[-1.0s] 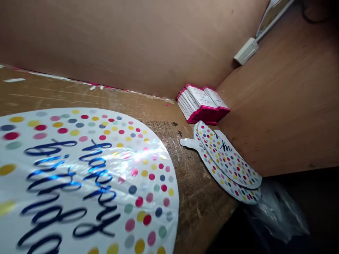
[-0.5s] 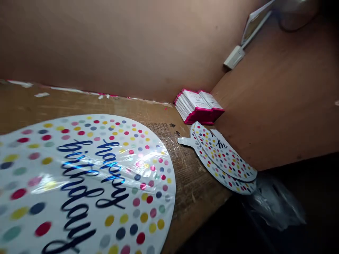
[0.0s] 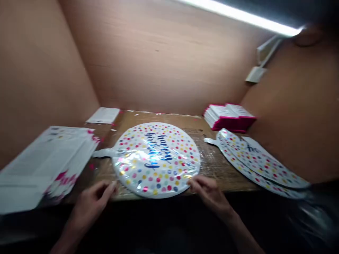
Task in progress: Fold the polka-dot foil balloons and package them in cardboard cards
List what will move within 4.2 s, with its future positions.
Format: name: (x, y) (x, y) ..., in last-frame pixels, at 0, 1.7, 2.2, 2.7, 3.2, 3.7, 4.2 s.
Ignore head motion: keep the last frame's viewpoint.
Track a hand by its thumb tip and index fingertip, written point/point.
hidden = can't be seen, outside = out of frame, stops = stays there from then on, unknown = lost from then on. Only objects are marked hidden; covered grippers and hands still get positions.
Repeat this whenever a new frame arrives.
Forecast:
polka-dot foil birthday balloon: (156, 157) hidden (164, 158) (157, 160) (168, 163) (169, 160) (176, 155)

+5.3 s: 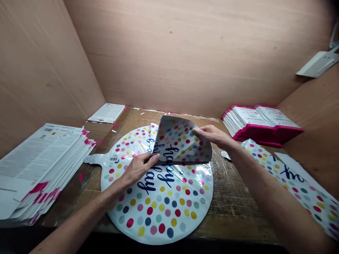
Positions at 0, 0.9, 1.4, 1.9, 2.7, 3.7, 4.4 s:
polka-dot foil birthday balloon: (181, 143) (173, 145) (170, 140) (228, 94) (153, 189) (156, 166) (152, 187)
left hand: (157, 158)/(155, 165) (169, 157)/(161, 142) (165, 155)/(155, 142) (169, 158)/(159, 144) (131, 185)/(135, 178) (135, 168)/(135, 168) (136, 191)/(148, 182)
right hand: (196, 134)/(198, 140) (199, 142)/(199, 146) (190, 139)/(183, 139) (252, 100)/(246, 106) (171, 200)/(160, 192) (153, 172)/(155, 162) (169, 186)/(160, 185)

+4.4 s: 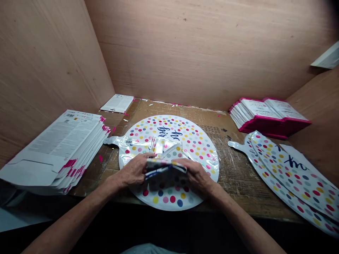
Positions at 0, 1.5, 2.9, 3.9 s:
polka-dot foil birthday balloon: (165, 168) (178, 182) (163, 188) (175, 170)
white cardboard card sleeve: (54, 145) (62, 144) (145, 148) (163, 131)
left hand: (151, 171)/(161, 165) (81, 154)/(71, 153) (140, 167)/(140, 169) (165, 161)/(159, 155)
right hand: (181, 167)/(172, 166) (173, 166)/(178, 171) (158, 169)/(163, 172) (179, 152)/(184, 158)

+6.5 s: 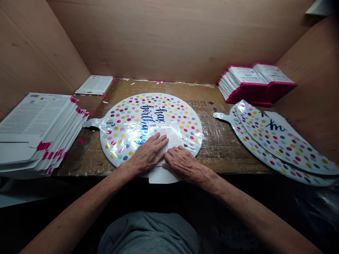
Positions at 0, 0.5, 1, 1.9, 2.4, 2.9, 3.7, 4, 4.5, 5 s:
polka-dot foil birthday balloon: (151, 128) (151, 128) (151, 128) (151, 128) (151, 128) (151, 128) (149, 130) (148, 131) (154, 137) (165, 131)
white cardboard card sleeve: (165, 150) (165, 148) (165, 138) (146, 122) (112, 93) (93, 85) stops
left hand: (165, 153)/(169, 142) (162, 162)/(165, 158) (159, 156)/(155, 160) (135, 135)/(136, 139) (93, 93)/(98, 96) (96, 100)/(96, 96) (87, 138)/(95, 134) (101, 126)/(104, 126) (128, 135)/(126, 128) (153, 155)/(146, 162)
right hand: (165, 165)/(170, 164) (174, 176)/(170, 169) (168, 160)/(171, 155) (140, 145)/(143, 143) (120, 170)/(116, 169) (114, 133)/(119, 138) unknown

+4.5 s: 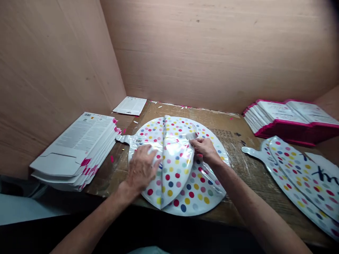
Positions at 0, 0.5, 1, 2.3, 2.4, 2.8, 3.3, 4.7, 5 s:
polka-dot foil birthday balloon: (180, 164) (194, 161) (211, 158) (188, 135) (187, 136) (183, 134) (207, 139) (178, 158) (177, 154)
left hand: (157, 160)/(155, 151) (180, 187)/(173, 193) (216, 167)/(205, 178) (167, 140)/(163, 130) (173, 137)/(170, 126) (175, 136)/(169, 128) (176, 135)/(172, 137) (159, 162)/(161, 158) (161, 153)/(160, 157)
right hand: (190, 141)/(192, 147) (198, 154)/(198, 150) (221, 186)/(251, 175) (212, 132)/(213, 138) (211, 132)/(212, 138) (200, 145)/(194, 138) (218, 150)/(213, 151) (193, 159)/(193, 166) (192, 153)/(194, 162)

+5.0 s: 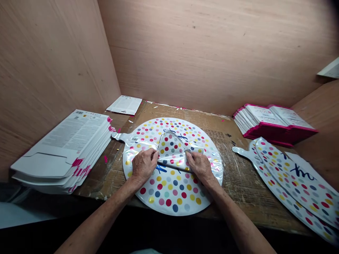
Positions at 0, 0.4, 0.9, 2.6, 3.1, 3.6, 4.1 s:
polka-dot foil birthday balloon: (173, 154) (178, 151) (177, 160) hidden (185, 188) (205, 194) (174, 186)
white cardboard card sleeve: (64, 141) (64, 141) (64, 141) (71, 146) (71, 147) (155, 162) (148, 151)
left hand: (157, 153)/(156, 156) (153, 151)/(151, 153) (159, 164)/(166, 162) (85, 157)/(72, 155) (94, 148)/(82, 154) (168, 156)/(158, 158) (148, 170)/(148, 172)
right hand: (188, 153)/(189, 162) (165, 161)/(162, 157) (194, 166)/(187, 166) unknown

